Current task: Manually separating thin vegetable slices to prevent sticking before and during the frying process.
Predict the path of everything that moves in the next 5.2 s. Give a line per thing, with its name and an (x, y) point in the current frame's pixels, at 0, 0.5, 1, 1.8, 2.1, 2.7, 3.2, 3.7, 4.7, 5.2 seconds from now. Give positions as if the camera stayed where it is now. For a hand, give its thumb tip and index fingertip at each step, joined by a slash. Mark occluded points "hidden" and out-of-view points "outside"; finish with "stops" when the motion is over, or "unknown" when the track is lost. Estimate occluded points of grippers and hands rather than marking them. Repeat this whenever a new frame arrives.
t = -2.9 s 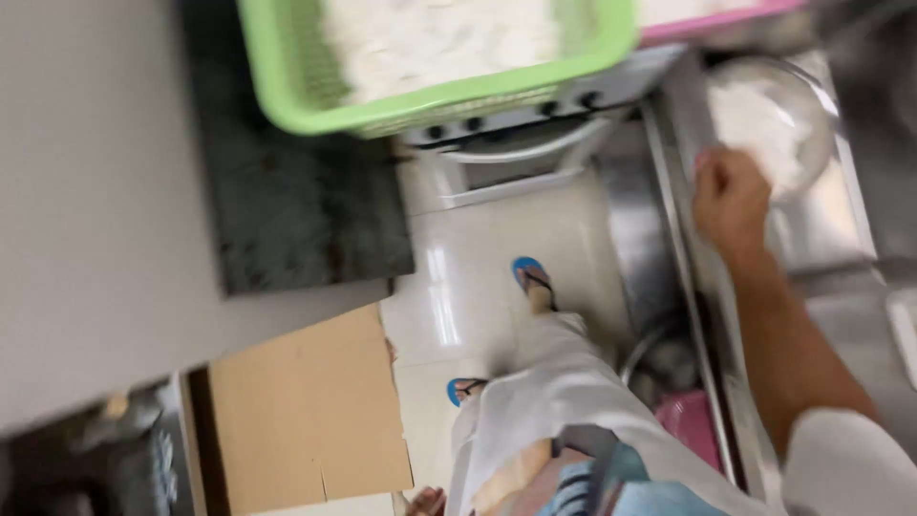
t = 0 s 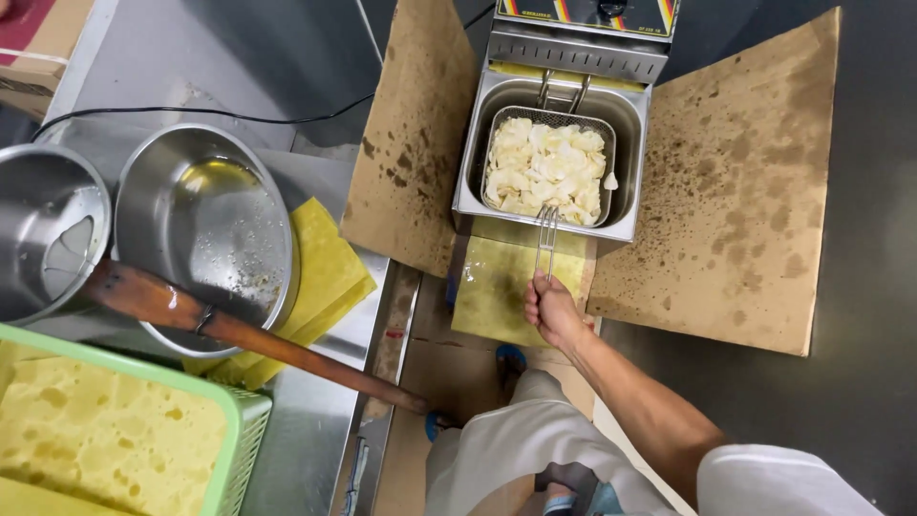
mesh skimmer with long wooden handle: (205, 321) (205, 321) (205, 321) (202, 321) (233, 322) (652, 307) (667, 322) (655, 317) (628, 327) (615, 324)
right hand: (540, 271)/(531, 285) (530, 276)/(523, 295) (527, 269)/(520, 296) (343, 389)/(329, 340) (375, 432)/(363, 414) (691, 463)/(693, 427) (703, 484)/(722, 438) (647, 476)/(676, 444) (593, 483)/(620, 452) (574, 473)/(611, 452)

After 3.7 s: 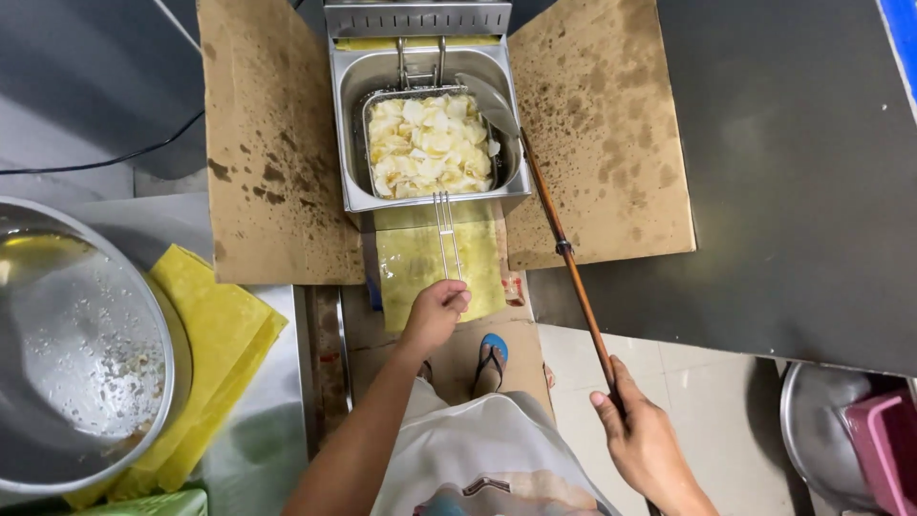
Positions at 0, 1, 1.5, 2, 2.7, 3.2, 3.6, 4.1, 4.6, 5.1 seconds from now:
mesh skimmer with long wooden handle: (563, 248) (543, 266) (531, 267) (525, 270) (496, 313) (528, 305) (528, 244) (543, 250) (568, 235) (572, 208)
left hand: (467, 294)/(467, 288) (463, 311)/(467, 307) (485, 330)/(489, 328) (486, 373)/(491, 367) (443, 411)/(448, 404) (447, 313)/(445, 304) (458, 276)/(445, 270) (442, 288)/(437, 282) (460, 280)/(443, 272) (460, 283)/(439, 271)
right hand: (598, 395)/(614, 357) (555, 423)/(570, 383) (536, 420)/(563, 386) (512, 410)/(540, 375) (494, 452)/(511, 411) (579, 435)/(577, 402) (578, 376)/(590, 328) (641, 390)/(635, 338) (656, 348)/(649, 298) (653, 328)/(648, 278)

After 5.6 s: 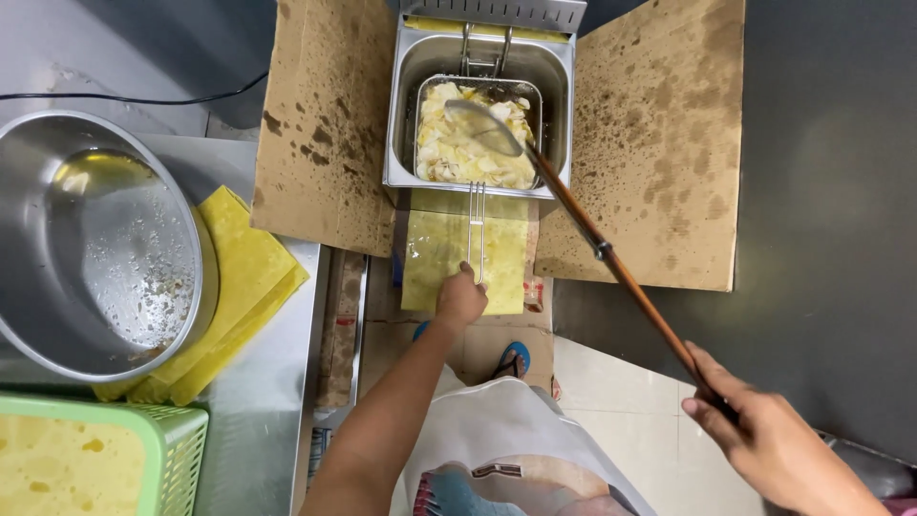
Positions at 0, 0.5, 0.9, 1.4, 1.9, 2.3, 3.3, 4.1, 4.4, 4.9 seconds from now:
mesh skimmer with long wooden handle: (603, 249) (579, 250) (579, 255) (602, 253) (607, 270) (583, 253) (565, 249) (577, 221) (579, 233) (605, 229)
left hand: (481, 286)/(463, 262) (481, 270)/(457, 249) (471, 272)/(474, 269) (460, 270)/(466, 262) (452, 273)/(461, 268) (465, 273)/(473, 267) (461, 275)/(472, 265) (465, 275)/(469, 264) (462, 275)/(472, 264) (474, 269)/(474, 267)
right hand: (689, 406)/(686, 342) (659, 396)/(660, 338) (661, 401)/(660, 345) (656, 399)/(667, 344) (691, 425)/(693, 371) (642, 385)/(647, 332) (627, 386)/(629, 332) (625, 349)/(631, 307) (648, 378)/(651, 319) (704, 369)/(686, 307)

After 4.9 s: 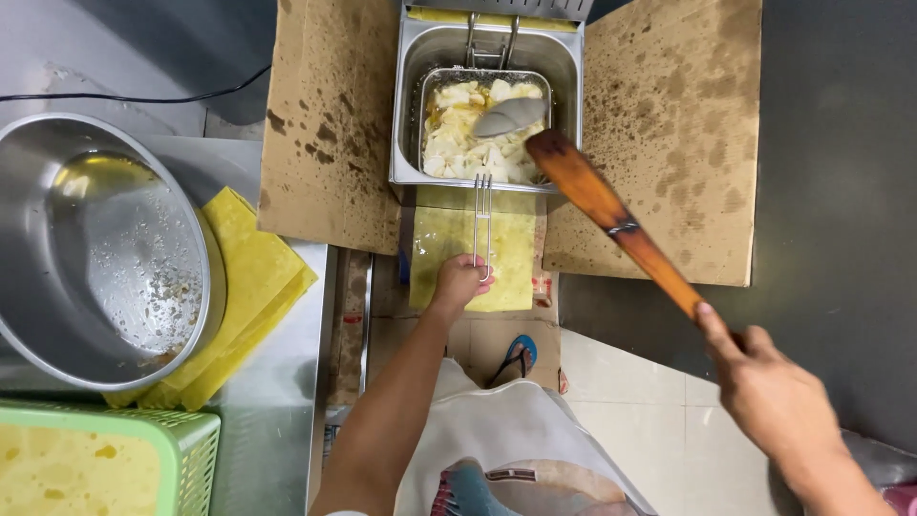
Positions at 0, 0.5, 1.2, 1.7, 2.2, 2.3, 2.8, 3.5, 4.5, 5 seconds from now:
mesh skimmer with long wooden handle: (622, 226) (581, 229) (618, 200) (590, 203) (591, 199) (603, 196) (622, 213) (600, 217) (603, 248) (626, 227)
right hand: (727, 369)/(708, 306) (700, 354)/(674, 300) (706, 330)/(703, 277) (683, 312)/(683, 270) (677, 310)/(681, 270) (689, 317)/(695, 274) (722, 342)/(723, 295) (698, 331)/(695, 286) (700, 375)/(697, 327) (721, 366)/(720, 315)

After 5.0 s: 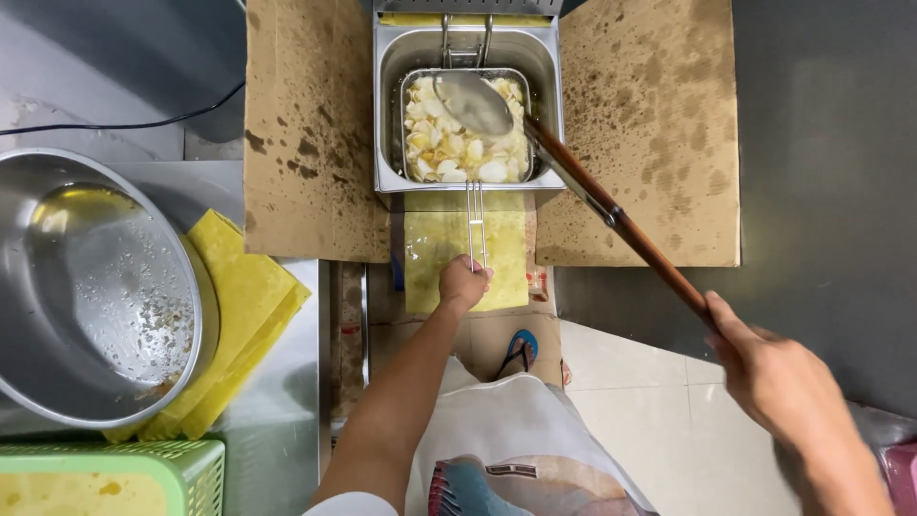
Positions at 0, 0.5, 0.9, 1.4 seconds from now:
mesh skimmer with long wooden handle: (613, 216) (613, 205) (585, 219) (567, 198)
right hand: (717, 347)/(713, 296) (710, 332)/(707, 283) (674, 335)/(666, 290) (649, 306)/(647, 268)

